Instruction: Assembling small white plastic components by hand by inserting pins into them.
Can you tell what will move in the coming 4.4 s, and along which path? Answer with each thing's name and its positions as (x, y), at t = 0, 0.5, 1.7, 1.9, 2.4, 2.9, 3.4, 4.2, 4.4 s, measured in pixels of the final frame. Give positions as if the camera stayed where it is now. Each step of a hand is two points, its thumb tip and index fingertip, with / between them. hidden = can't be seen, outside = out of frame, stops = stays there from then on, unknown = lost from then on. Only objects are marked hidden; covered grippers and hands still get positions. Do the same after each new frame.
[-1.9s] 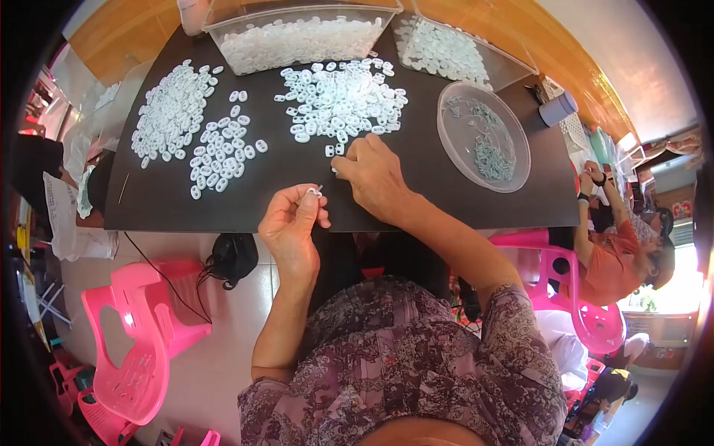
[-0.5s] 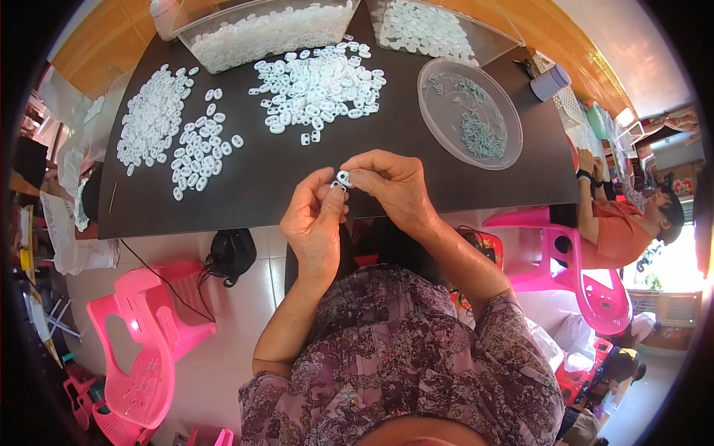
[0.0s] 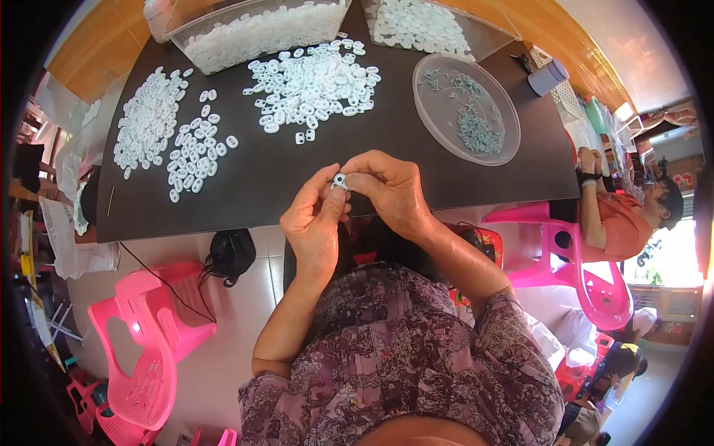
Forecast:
white rectangular two-hole plastic insert: (339, 186) (347, 186) (357, 200) (353, 199) (353, 202) (351, 202) (345, 199) (341, 205) (341, 207)
white oval plastic cover: (339, 180) (348, 177) (354, 191) (350, 190) (352, 194) (348, 198) (342, 193) (339, 199) (338, 200)
left hand: (340, 189)/(336, 168) (342, 182)/(341, 165) (354, 198)/(348, 180) (350, 198)/(344, 180) (347, 203)/(343, 185) (341, 205)/(338, 191) (334, 199)/(334, 185) (332, 206)/(332, 189) unknown
right hand: (350, 180)/(344, 175) (357, 195)/(351, 171) (365, 193)/(359, 182) (358, 204)/(354, 183) (357, 206)/(355, 182) (355, 205)/(354, 185) (351, 203)/(349, 180) (343, 211)/(345, 187) (344, 211)/(346, 188)

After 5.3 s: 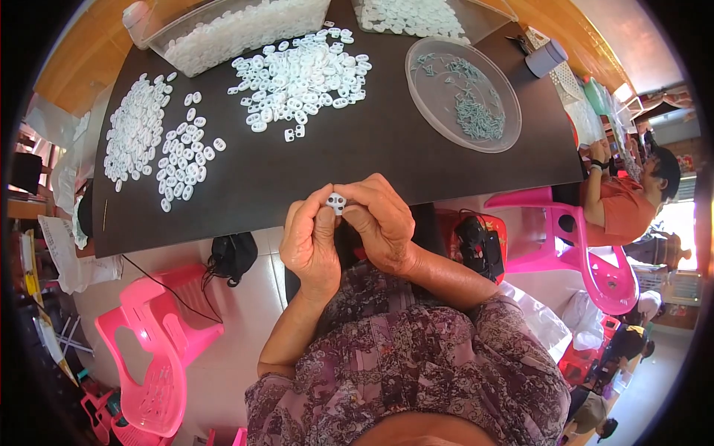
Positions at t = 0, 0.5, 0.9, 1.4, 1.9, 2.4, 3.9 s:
left hand: (330, 208)/(327, 188) (335, 210)/(329, 192) (326, 208)/(322, 191) (326, 211)/(324, 196) (319, 209)/(322, 195) (321, 209)/(322, 191) (280, 147)/(282, 135)
right hand: (344, 207)/(342, 187) (351, 200)/(342, 189) (340, 215)/(337, 192) (337, 217)/(336, 193) (334, 216)/(334, 192) (335, 211)/(337, 187) outside

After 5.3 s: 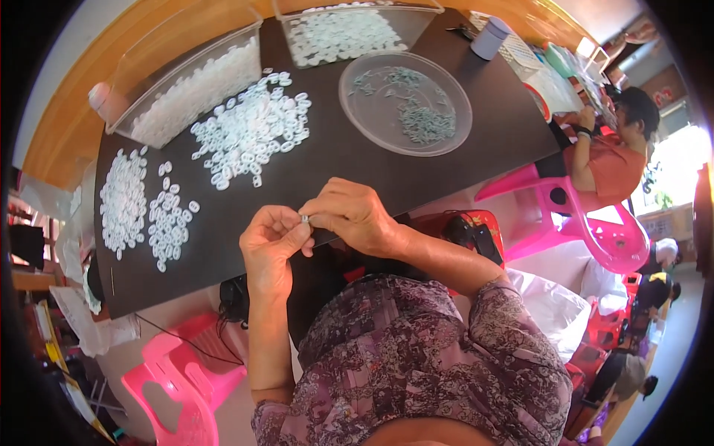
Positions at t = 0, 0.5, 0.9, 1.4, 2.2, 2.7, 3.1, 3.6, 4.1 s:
white rectangular two-hole plastic insert: (305, 219) (316, 209) (315, 216) (317, 218) (319, 215) (318, 219) (311, 210) (311, 216) (311, 221)
left hand: (306, 224)/(300, 218) (313, 208)/(313, 201) (314, 215)/(314, 208) (314, 217)/(313, 210) (313, 215)/(313, 208) (312, 216)/(312, 209) (308, 209)/(310, 202) unknown
right hand: (315, 219)/(309, 212) (380, 89)/(370, 84) (395, 96)/(387, 94) (400, 112)/(395, 111) (397, 130)/(396, 127) (387, 132)/(388, 130) (383, 149)/(382, 143) (327, 220)/(325, 213) (326, 221)/(326, 213)

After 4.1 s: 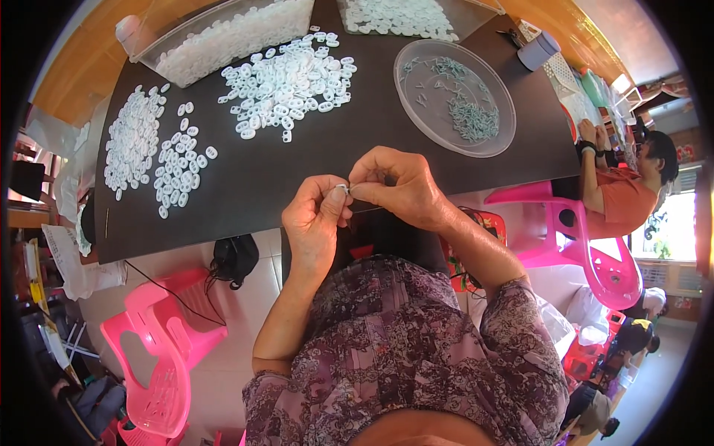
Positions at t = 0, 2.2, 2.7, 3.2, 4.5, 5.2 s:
white rectangular two-hole plastic insert: (341, 188) (322, 182) (306, 181) hidden (307, 180) (314, 182)
white oval plastic cover: hidden hidden hidden (309, 130) (338, 155) (321, 168)
small grey pin: (349, 190) hidden (314, 178) hidden (312, 174) (318, 176)
left hand: (342, 187)/(345, 188) (321, 184)/(327, 181) (302, 181)/(308, 175) unknown
right hand: (357, 192)/(358, 183) (335, 181)/(335, 180) (313, 119)/(292, 116) (327, 130)/(314, 127) (343, 154)/(341, 148) (329, 163)/(327, 158)

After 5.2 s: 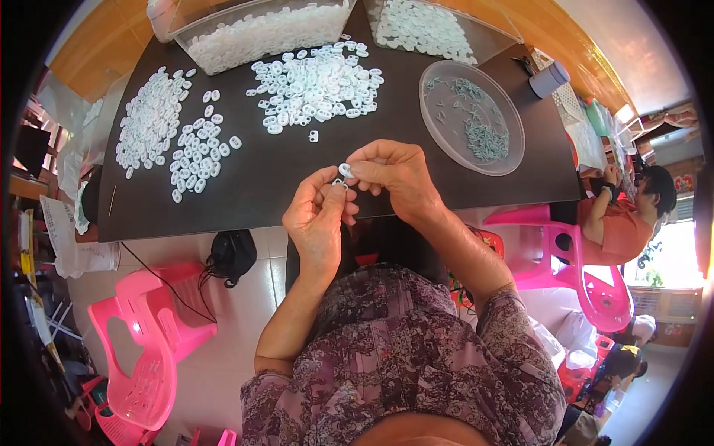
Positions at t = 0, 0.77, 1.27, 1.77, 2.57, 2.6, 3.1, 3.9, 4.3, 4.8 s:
white rectangular two-hole plastic insert: (338, 183) (335, 185) hidden hidden hidden hidden (337, 190) (346, 188) (351, 189) (350, 195)
white oval plastic cover: (346, 171) (342, 171) (340, 173) (339, 174) (340, 176) (340, 177) (337, 182) (344, 180) (349, 181) (349, 188)
left hand: (338, 185)/(337, 169) (336, 186)/(336, 173) (337, 185)/(339, 184) unknown
right hand: (355, 166)/(352, 162) (353, 168)/(350, 163) (349, 171)/(347, 165) (348, 170)/(345, 166) (348, 175)/(345, 171) (349, 174)/(346, 171) (350, 179)/(346, 179) (350, 197)/(351, 175) (355, 194)/(354, 176) (354, 200)/(355, 179)

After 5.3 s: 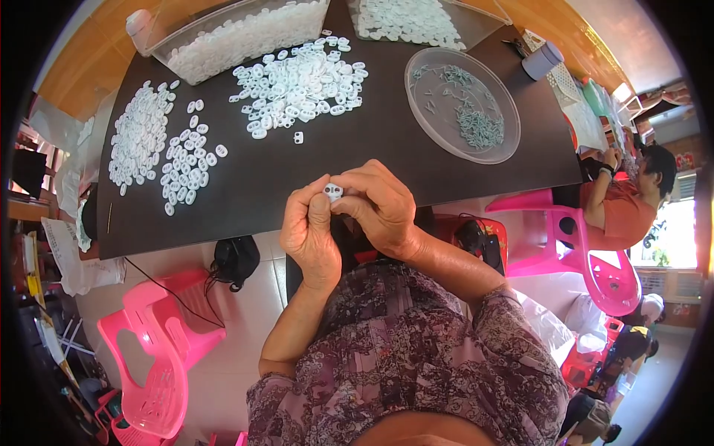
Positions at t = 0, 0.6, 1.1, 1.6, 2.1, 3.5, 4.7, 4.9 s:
white rectangular two-hole plastic insert: (335, 196) (331, 200) (333, 208) (328, 214) (328, 218) hidden hidden hidden
white oval plastic cover: (332, 191) (328, 193) (332, 204) (327, 210) (327, 213) hidden hidden hidden
white rectangular two-hole plastic insert: (298, 137) (298, 137) (298, 137) (298, 137) (298, 137) hidden (344, 170) (342, 170)
left hand: (324, 198)/(325, 182) (319, 202)/(319, 183) (323, 215)/(325, 194) (318, 222)/(322, 201) (318, 225)/(321, 207) (301, 139)/(296, 135) (345, 171)/(344, 166) (338, 166)/(340, 165)
right hand: (338, 202)/(339, 179) (331, 203)/(336, 183) (332, 208)/(338, 198) (324, 218)/(331, 200) (324, 221)/(331, 205) outside (361, 172)/(357, 172) (395, 155)/(392, 151)

